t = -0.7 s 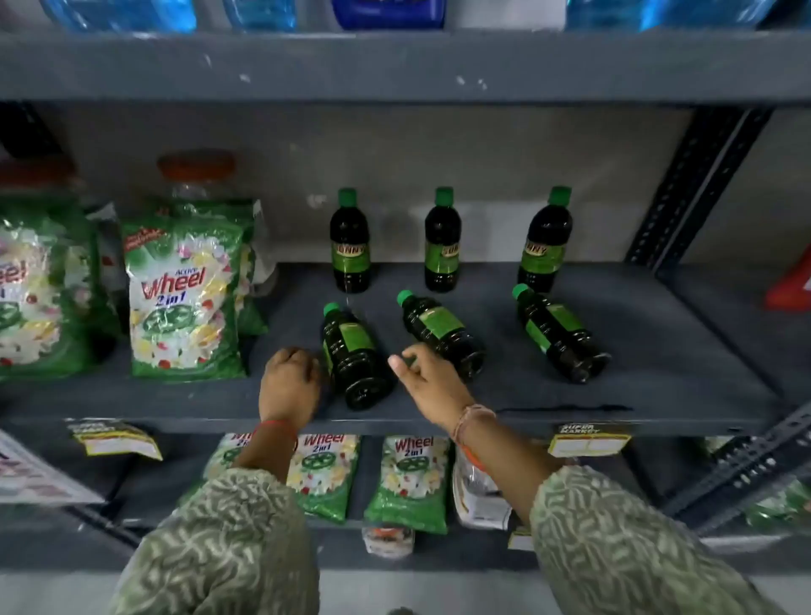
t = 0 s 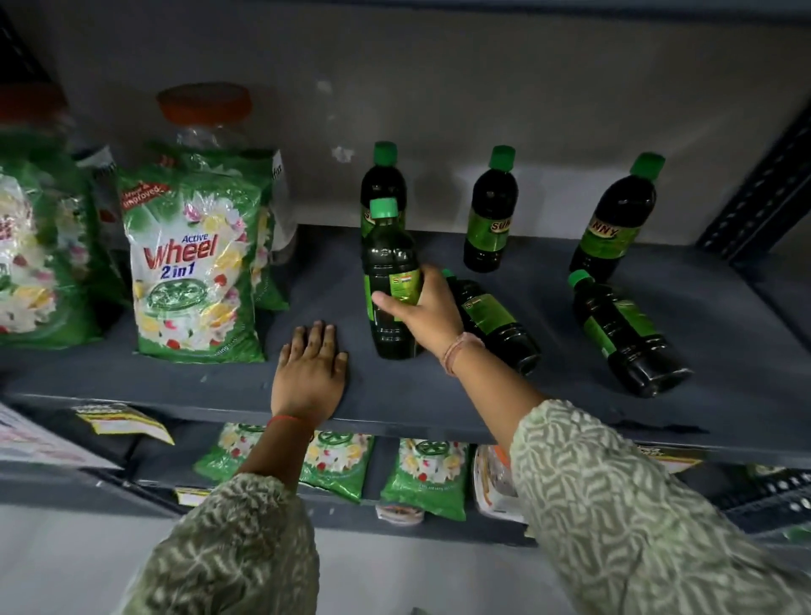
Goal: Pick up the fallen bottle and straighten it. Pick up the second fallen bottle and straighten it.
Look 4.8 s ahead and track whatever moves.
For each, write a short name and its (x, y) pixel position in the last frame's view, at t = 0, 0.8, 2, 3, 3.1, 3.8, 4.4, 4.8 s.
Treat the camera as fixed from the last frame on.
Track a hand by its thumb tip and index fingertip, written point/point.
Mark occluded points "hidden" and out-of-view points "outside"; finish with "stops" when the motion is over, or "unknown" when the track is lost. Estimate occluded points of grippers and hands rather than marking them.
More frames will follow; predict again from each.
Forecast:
dark Sunny bottle with green cap: (390, 281) (415, 279) (424, 334) (422, 350) stops
dark Sunny bottle with green cap: (492, 323) (492, 323) (492, 323) (503, 280) (511, 281) (509, 293) (509, 289) (504, 299)
left hand: (341, 350)/(328, 319) (359, 352)/(341, 321) stops
right hand: (368, 296)/(397, 284) (383, 245)/(427, 218) (406, 322)/(416, 291) (471, 276)/(507, 278) (475, 287)/(521, 282) (488, 240)/(522, 234) (503, 252)/(517, 239) (506, 275)/(507, 253)

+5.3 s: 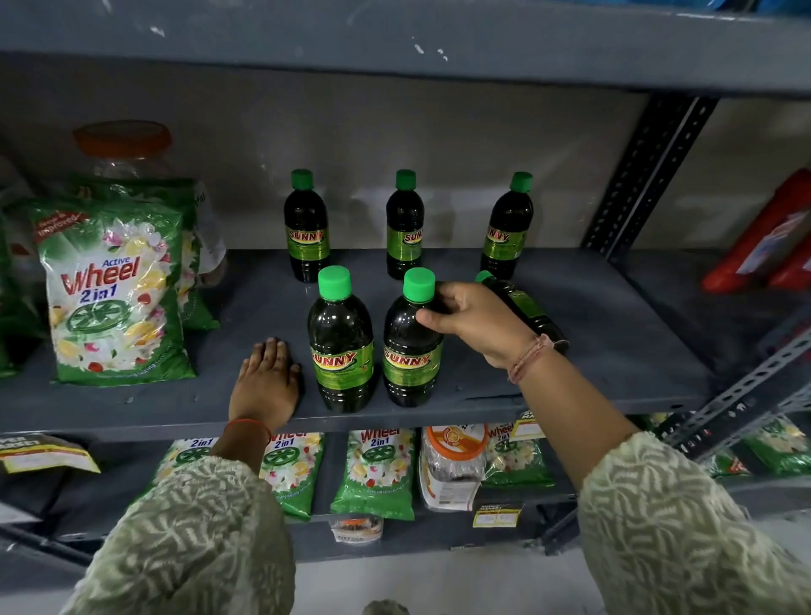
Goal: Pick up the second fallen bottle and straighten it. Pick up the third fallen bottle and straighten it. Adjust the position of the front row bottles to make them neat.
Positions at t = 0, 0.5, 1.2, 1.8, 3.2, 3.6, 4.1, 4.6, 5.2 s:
dark Sunny bottle with green cap: (413, 341) (413, 341) (413, 341) (413, 341) (413, 341) (413, 341) (413, 341) (435, 341) (447, 341)
dark Sunny bottle with green cap: (522, 311) (515, 319) (495, 287) (488, 288) (494, 332) (497, 341) (492, 337) (572, 336) (605, 341)
left hand: (293, 364)/(279, 338) (292, 365)/(278, 338) (293, 364)/(279, 336) (296, 362)/(282, 336) (292, 365)/(278, 339) (287, 361)/(277, 346) (446, 408)/(386, 381) (458, 397)/(408, 387) (445, 408)/(365, 395)
right hand: (416, 321)/(409, 295) (486, 315)/(511, 309) (473, 264)/(526, 257) (480, 267)/(494, 239) (488, 305)/(490, 294) (490, 313)/(492, 295) (454, 400)/(504, 353) (533, 390)/(574, 363) (550, 411)/(595, 379)

